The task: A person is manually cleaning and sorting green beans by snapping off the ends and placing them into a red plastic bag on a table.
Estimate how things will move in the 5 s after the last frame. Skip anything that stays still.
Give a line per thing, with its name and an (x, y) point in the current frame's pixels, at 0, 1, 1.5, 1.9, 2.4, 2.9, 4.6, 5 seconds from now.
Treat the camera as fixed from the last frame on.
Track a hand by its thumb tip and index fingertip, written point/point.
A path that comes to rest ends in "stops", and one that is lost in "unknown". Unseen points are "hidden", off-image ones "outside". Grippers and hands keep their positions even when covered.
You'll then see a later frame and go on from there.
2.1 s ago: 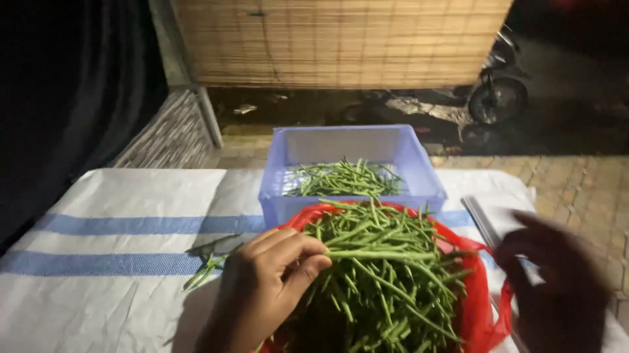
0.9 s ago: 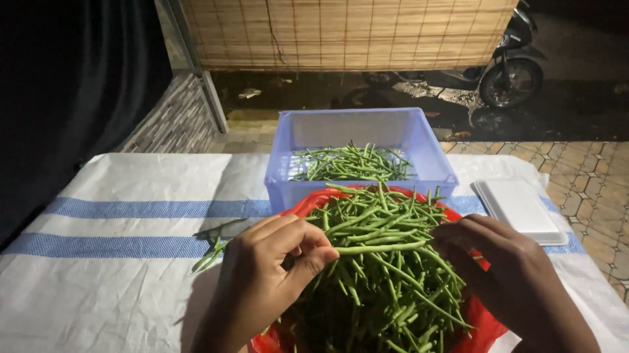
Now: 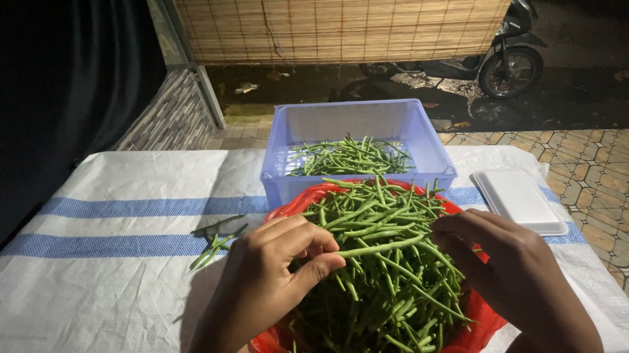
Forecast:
green bean: (381, 248) (382, 253) (376, 246) (394, 231) hidden hidden hidden hidden
left hand: (344, 257)/(328, 260) (346, 265)/(322, 266) (336, 255)/(325, 253) (243, 232)/(246, 230) (173, 264)/(178, 266) (136, 293)/(151, 289) (236, 287)/(243, 278) (260, 276)/(262, 271)
right hand: (440, 243)/(435, 233) (437, 247)/(431, 234) (436, 248)/(428, 239) (448, 242)/(438, 230) (414, 156)/(418, 117) (404, 283)/(407, 282) outside (411, 273)/(416, 280)

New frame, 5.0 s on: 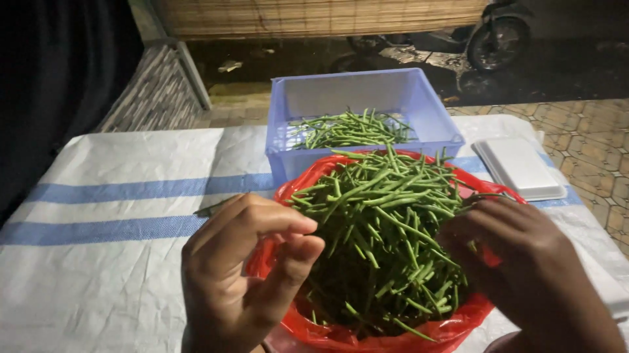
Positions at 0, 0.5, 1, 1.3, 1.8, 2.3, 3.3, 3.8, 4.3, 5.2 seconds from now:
green bean: hidden hidden (406, 212) (411, 179) (401, 192) (395, 195) (382, 103) hidden hidden hidden
left hand: (314, 241)/(311, 237) (326, 234)/(319, 231) (349, 230)/(337, 222) (371, 234)/(357, 185) (357, 215)/(339, 218) (341, 204)/(334, 214) (286, 201)/(288, 214) (270, 219)/(271, 225) (250, 230)/(256, 236) (252, 234)/(258, 235)
right hand: (442, 237)/(446, 244) (377, 262)/(370, 257) (470, 215)/(457, 209) (488, 192)/(475, 182) (481, 195)/(468, 186) (462, 208)/(454, 192) (426, 105)/(425, 86) (347, 229)/(328, 188) (374, 224)/(344, 202) (319, 289)/(305, 284)

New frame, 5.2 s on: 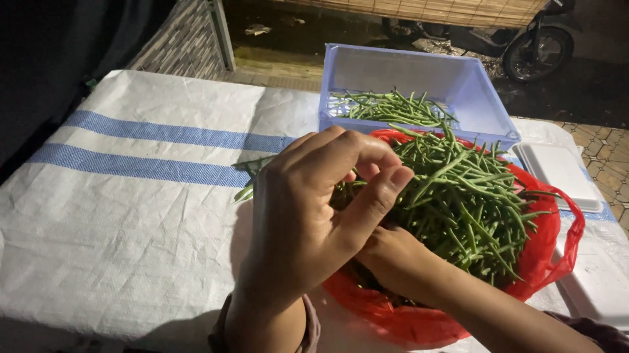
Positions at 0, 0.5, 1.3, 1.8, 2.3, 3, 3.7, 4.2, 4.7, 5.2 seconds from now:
left hand: (405, 173)/(395, 179) (414, 174)/(402, 178) (417, 176)/(402, 180) (415, 178)/(402, 177) (415, 173)/(404, 180) (417, 178)/(405, 176) (421, 178)/(409, 185) (418, 174)/(404, 181) (406, 171)/(393, 174) (414, 176)/(402, 176)
right hand: (361, 257)/(347, 251) (369, 252)/(336, 246) (357, 249)/(340, 248) (361, 253)/(360, 261) (378, 290)/(343, 268) (361, 220)/(362, 218) (376, 269)/(377, 279) (393, 283)/(382, 273) (383, 230)/(387, 235) (432, 155)/(418, 158)

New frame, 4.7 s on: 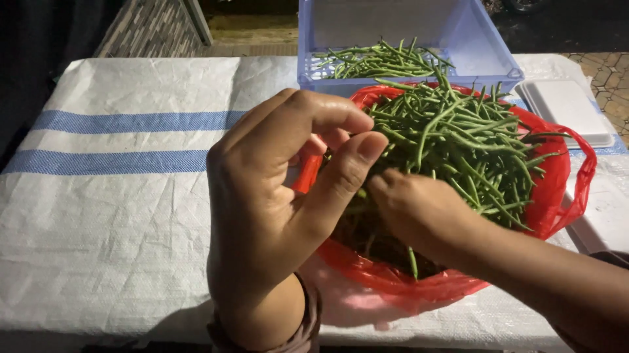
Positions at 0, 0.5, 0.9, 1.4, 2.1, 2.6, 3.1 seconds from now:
handful of green beans: hidden (440, 100) (434, 108) (475, 101) hidden hidden hidden
green bean: hidden hidden hidden (418, 91) (404, 97) (449, 146) (490, 133)
left hand: (379, 136)/(367, 140) (392, 140)/(380, 142) (405, 145)/(369, 152) (371, 119)/(367, 122) (360, 108)/(352, 87) (450, 150)/(447, 114) (454, 141)/(464, 127)
right hand: (379, 198)/(383, 202) (422, 109)/(407, 115) (425, 110)/(409, 103) (472, 91)/(453, 74) (374, 207)/(363, 173) (481, 165)/(470, 153) (549, 152)/(538, 137)

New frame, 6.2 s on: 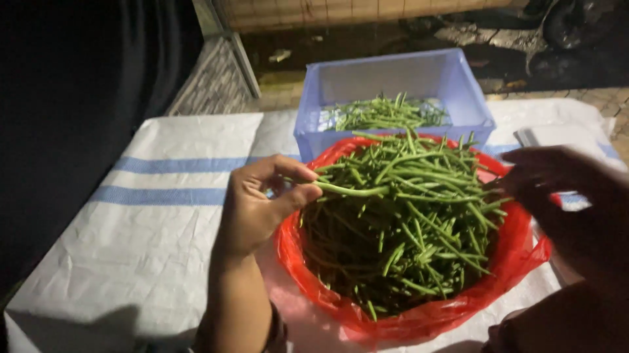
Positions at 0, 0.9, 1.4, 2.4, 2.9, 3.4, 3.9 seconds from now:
green bean: (352, 191) (404, 181) (421, 161) hidden hidden hidden hidden
green bean: hidden hidden hidden hidden (410, 166) (379, 140) hidden
left hand: (322, 194)/(316, 182) (363, 180)/(363, 172) (283, 154)/(290, 159) (337, 169)/(340, 171) (376, 181)/(369, 181) (344, 157)/(341, 158) (336, 178)/(326, 175)
right hand: (496, 186)/(489, 161) (449, 206)/(436, 202) (472, 181)/(465, 193) (585, 183)/(580, 142) (483, 181)/(470, 159) (485, 177)/(471, 171) (467, 174)/(457, 178)

